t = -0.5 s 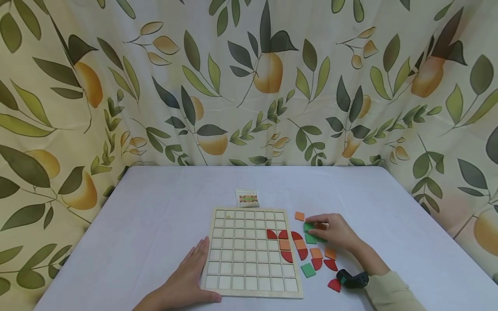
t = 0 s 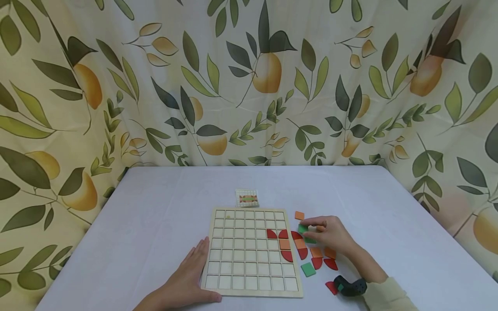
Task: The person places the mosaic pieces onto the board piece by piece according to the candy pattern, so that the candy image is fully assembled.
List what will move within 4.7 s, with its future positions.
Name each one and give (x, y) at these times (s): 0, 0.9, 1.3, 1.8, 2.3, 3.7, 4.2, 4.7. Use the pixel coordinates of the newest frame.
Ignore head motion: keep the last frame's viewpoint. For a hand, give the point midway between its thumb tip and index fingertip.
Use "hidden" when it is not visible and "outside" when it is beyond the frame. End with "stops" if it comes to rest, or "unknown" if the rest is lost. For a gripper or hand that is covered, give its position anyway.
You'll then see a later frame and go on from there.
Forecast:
green square tile: (303, 229) (280, 238) (273, 244) stops
right hand: (309, 227) (287, 237) (280, 241) (279, 243) (279, 244) (294, 246) (307, 251) (323, 268)

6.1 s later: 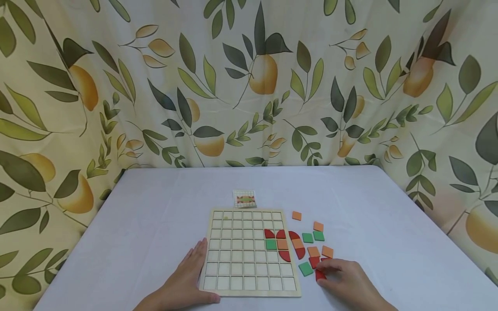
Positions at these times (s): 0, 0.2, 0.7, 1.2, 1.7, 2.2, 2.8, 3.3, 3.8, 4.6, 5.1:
red quarter-circle tile: (321, 276) (320, 275) (318, 276) (318, 276) (318, 279) (319, 279) (309, 271) (289, 265) (275, 261) (274, 260) (271, 258)
right hand: (323, 274) (322, 273) (325, 269) (325, 275) (324, 280) (325, 280) (314, 272) (294, 265) (280, 263) (280, 261) (278, 258)

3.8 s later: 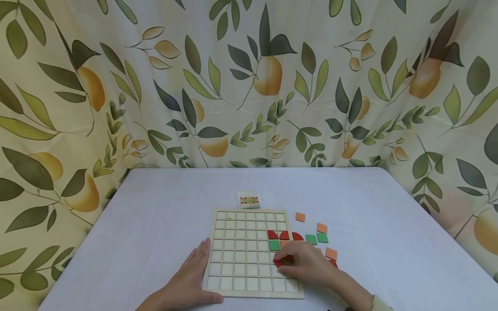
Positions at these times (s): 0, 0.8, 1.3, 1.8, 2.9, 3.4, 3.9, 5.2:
right hand: (284, 264) (283, 263) (281, 259) (282, 257) (291, 243) (301, 230) (306, 220) (306, 215)

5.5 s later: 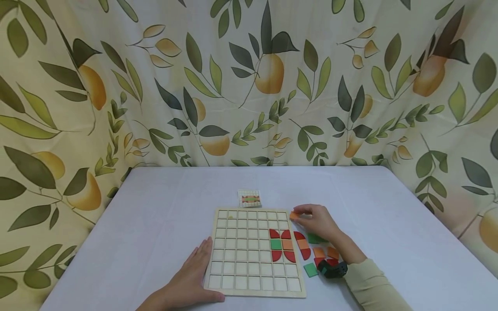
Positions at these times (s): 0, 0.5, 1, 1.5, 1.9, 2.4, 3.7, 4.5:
orange square tile: (294, 216) (285, 217) (275, 220) (265, 226) (264, 230) stops
right hand: (302, 214) (293, 216) (282, 219) (273, 224) (270, 229) (270, 231) (271, 232) (299, 230)

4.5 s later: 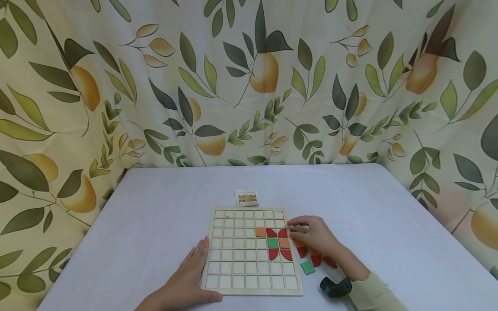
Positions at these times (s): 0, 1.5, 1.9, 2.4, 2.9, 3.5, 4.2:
green square tile: hidden (309, 236) (309, 236) (308, 234) (298, 233) (284, 233) (266, 238)
right hand: (295, 228) (316, 235) (317, 236) (314, 234) (305, 233) (291, 233) (274, 238)

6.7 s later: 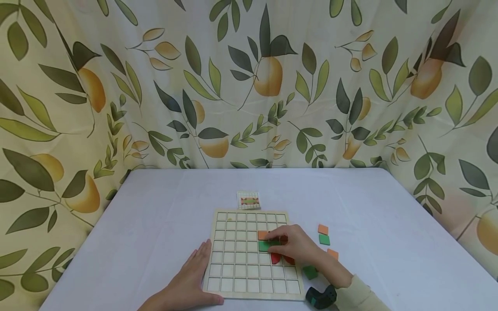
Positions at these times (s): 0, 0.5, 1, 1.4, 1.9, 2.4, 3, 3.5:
orange square tile: (323, 229) (323, 229) (323, 229) (323, 229) (324, 229) (325, 228) (325, 228) (313, 225)
right hand: (275, 243) (298, 234) (316, 227) (323, 224) (328, 226) (330, 226) (331, 226) (320, 224)

